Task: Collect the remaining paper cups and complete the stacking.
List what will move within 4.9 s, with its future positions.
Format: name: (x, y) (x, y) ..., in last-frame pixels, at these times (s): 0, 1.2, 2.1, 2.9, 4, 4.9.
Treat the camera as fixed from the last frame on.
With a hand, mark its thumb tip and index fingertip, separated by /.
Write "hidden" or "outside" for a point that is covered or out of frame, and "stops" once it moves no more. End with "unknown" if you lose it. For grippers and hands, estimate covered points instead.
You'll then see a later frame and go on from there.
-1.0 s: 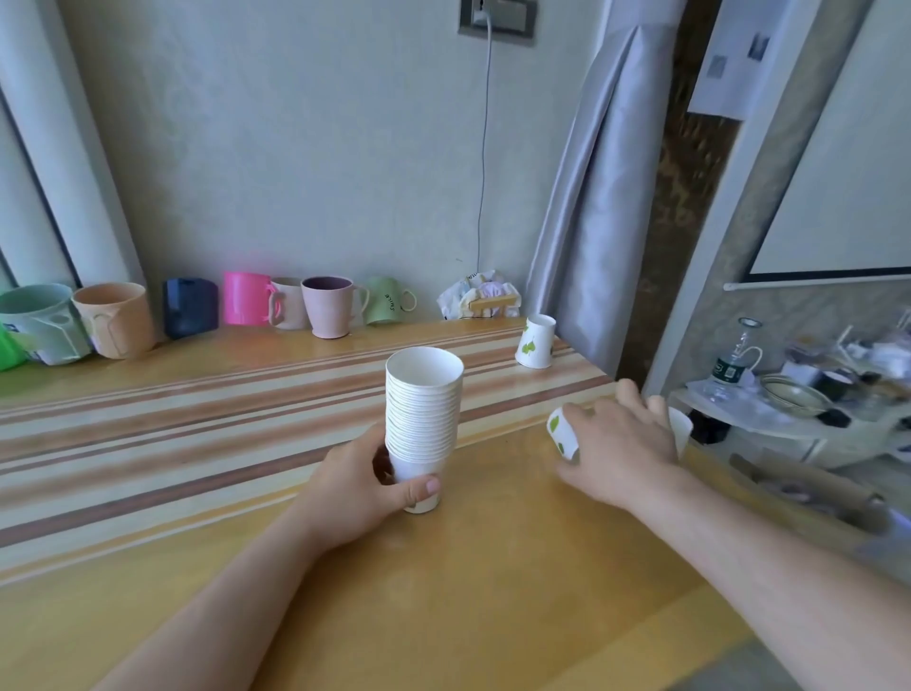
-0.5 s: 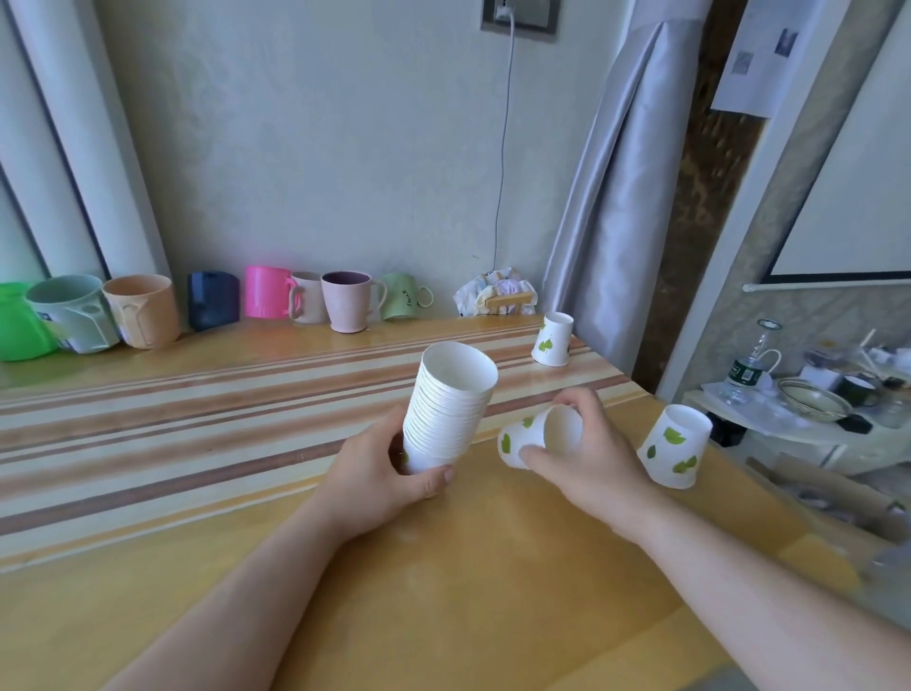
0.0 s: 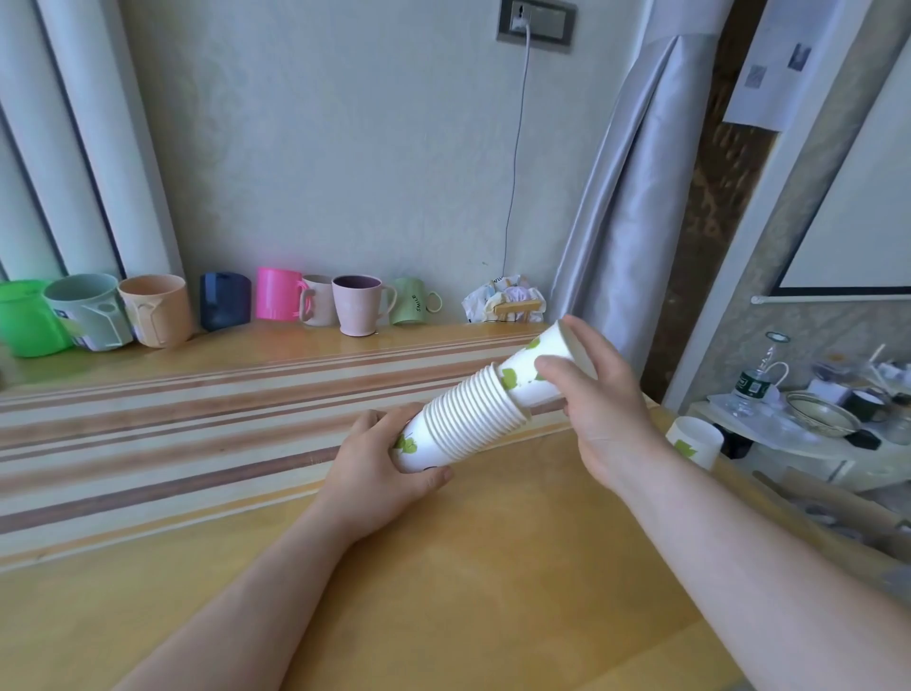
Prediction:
stack of white paper cups: (458, 420) (452, 402) (439, 400) (416, 378) (418, 378) (413, 388)
white paper cup with green leaves: (692, 445) (596, 450) (479, 322) hidden hidden hidden
white paper cup with green leaves: (564, 345) (564, 345) (564, 345) (539, 340) (530, 367) (435, 307)
left hand: (444, 471)/(430, 402) (449, 467)/(427, 421) (445, 460)/(423, 421) (428, 436)/(397, 405) stops
right hand: (533, 357)/(550, 314) (586, 474)/(608, 429) (470, 367)/(481, 328) (535, 348)/(560, 334) (529, 388)/(543, 365) (418, 336)/(417, 302)

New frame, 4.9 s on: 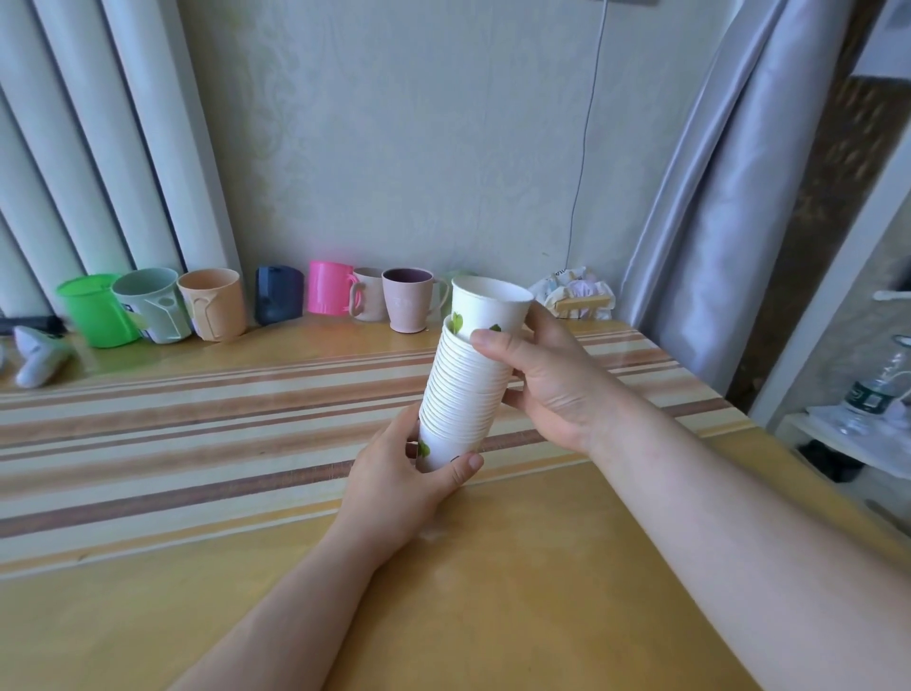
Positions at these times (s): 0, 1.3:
stack of white paper cups: (461, 399) (423, 371)
left hand: (479, 453)/(446, 411) (426, 471)/(417, 440)
right hand: (466, 343)/(467, 302) (417, 442)/(440, 423)

